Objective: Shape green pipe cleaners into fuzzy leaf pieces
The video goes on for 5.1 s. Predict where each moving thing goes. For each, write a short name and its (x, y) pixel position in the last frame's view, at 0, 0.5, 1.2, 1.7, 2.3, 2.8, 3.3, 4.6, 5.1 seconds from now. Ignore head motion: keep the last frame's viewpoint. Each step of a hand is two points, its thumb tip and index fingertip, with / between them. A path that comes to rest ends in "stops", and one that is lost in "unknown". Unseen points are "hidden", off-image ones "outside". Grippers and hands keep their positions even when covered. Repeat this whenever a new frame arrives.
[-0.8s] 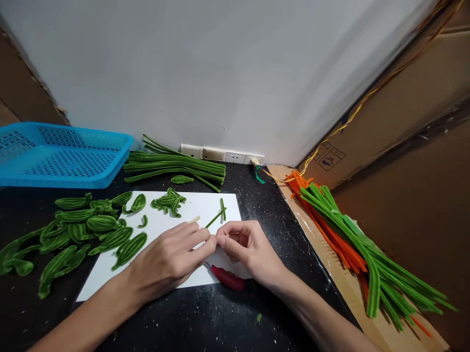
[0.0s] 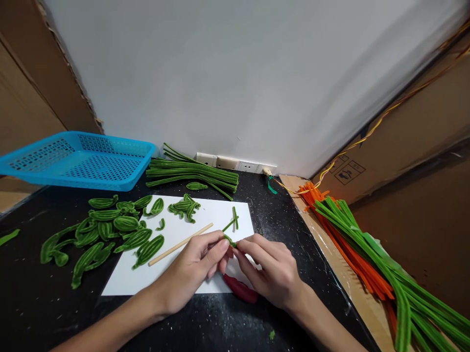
small folded green pipe cleaner piece: (230, 242) (221, 244) (224, 250) (226, 248) (228, 254) (233, 258) (235, 258) (230, 248) (228, 250)
left hand: (231, 237)/(225, 266) (235, 240)/(226, 257) (233, 251)/(233, 262) (235, 252)/(233, 264) (234, 257)/(234, 262) (236, 260)/(230, 269) (228, 265)/(230, 277) (231, 251)/(223, 263) (231, 253)/(222, 269)
right hand: (239, 251)/(234, 254) (236, 258)/(230, 255) (239, 257)/(230, 262) (239, 255)/(232, 259) (237, 252)/(240, 270) (236, 259)/(244, 280) (235, 254)/(244, 282) (234, 247)/(238, 268) (233, 252)/(239, 270)

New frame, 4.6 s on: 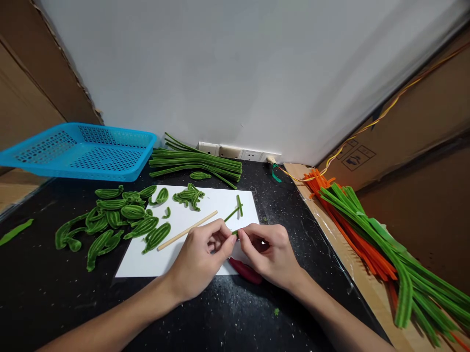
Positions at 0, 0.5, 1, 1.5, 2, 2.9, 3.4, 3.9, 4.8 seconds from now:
small folded green pipe cleaner piece: (236, 234) (234, 235) (236, 236) (233, 236) (239, 238) (238, 235) (217, 210) hidden hidden
left hand: (237, 236)/(229, 248) (237, 239)/(228, 253) (240, 239)/(232, 252) (236, 241)/(229, 253) (237, 248)/(238, 247) (242, 230)/(236, 241) (217, 212)/(211, 224) (211, 221)/(209, 232) (201, 212)/(203, 214)
right hand: (239, 232)/(244, 252) (239, 237)/(245, 254) (242, 236)/(247, 254) (238, 236)/(248, 255) (242, 230)/(257, 250) (238, 232)/(239, 243) (252, 216)/(246, 218) (252, 210)/(251, 220) (249, 202)/(252, 194)

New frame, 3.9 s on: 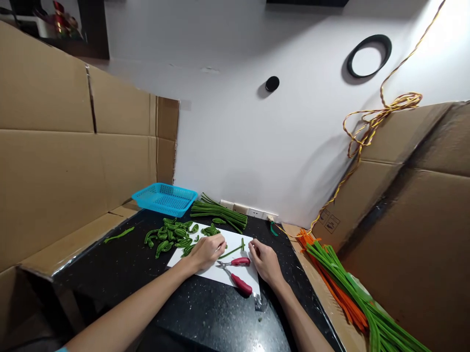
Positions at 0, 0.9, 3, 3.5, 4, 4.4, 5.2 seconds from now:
left hand: (225, 242)/(222, 251) (220, 236)/(220, 241) (220, 237)/(225, 236) (222, 238)/(227, 239) (221, 236)/(226, 238) (221, 235)/(227, 236) (232, 240)/(233, 239)
right hand: (250, 243)/(250, 253) (251, 244)/(254, 240) unknown

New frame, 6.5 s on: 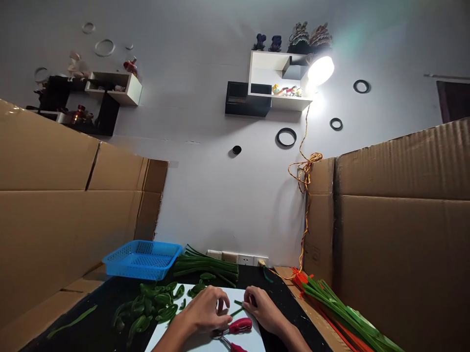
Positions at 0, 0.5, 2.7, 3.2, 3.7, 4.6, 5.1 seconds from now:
cut length of green pipe cleaner: (236, 312) (226, 315) (231, 307) (231, 303) (229, 303) (228, 318) (228, 318)
left hand: (227, 319)/(228, 315) (212, 324)/(216, 318) (222, 302)/(219, 310) (220, 296)/(216, 306) (217, 291)/(214, 302) (221, 304)/(217, 318) (222, 304)/(218, 316)

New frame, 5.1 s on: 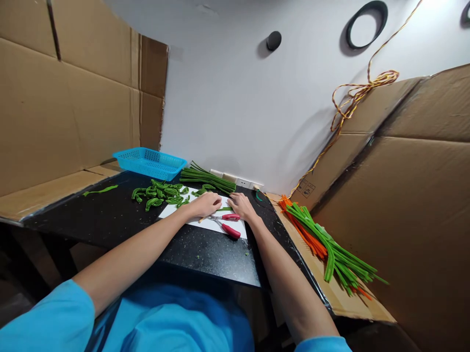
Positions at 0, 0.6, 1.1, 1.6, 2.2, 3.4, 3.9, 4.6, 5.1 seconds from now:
long green pipe cleaner: hidden hidden hidden hidden hidden (230, 162) (234, 161) (238, 164) (218, 165)
left hand: (222, 204)/(217, 210) (224, 207)/(223, 203) (224, 207)/(224, 201) unknown
right hand: (227, 201)/(227, 195) (231, 201)/(228, 187) (232, 201)/(227, 192) (228, 203)/(228, 197) (235, 198)/(235, 178) (246, 189)/(257, 170) (249, 187)/(268, 169) (252, 192)/(264, 175) (226, 192)/(220, 183)

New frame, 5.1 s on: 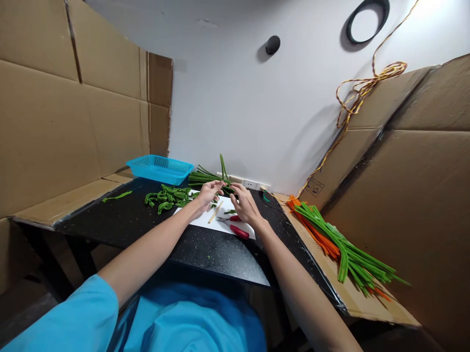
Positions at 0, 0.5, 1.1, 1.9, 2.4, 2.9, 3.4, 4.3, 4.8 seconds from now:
long green pipe cleaner: (223, 168) (225, 169) (241, 193) (240, 197) (246, 198) (243, 198) (238, 197) (250, 177) (249, 182)
left hand: (227, 181)/(225, 186) (226, 182)/(225, 185) (232, 204)/(233, 204) (231, 197)/(233, 199) (234, 202)/(236, 203) (232, 203)/(234, 203) (228, 191)/(228, 190) (226, 187)/(226, 185) (226, 186)/(227, 185)
right hand: (232, 194)/(227, 185) (229, 201)/(220, 192) (245, 190)/(246, 187) (249, 198)/(252, 195) (252, 195)/(255, 192) (250, 195)/(252, 196) (248, 195)/(245, 195) (253, 187)/(251, 195) (256, 185)/(255, 193)

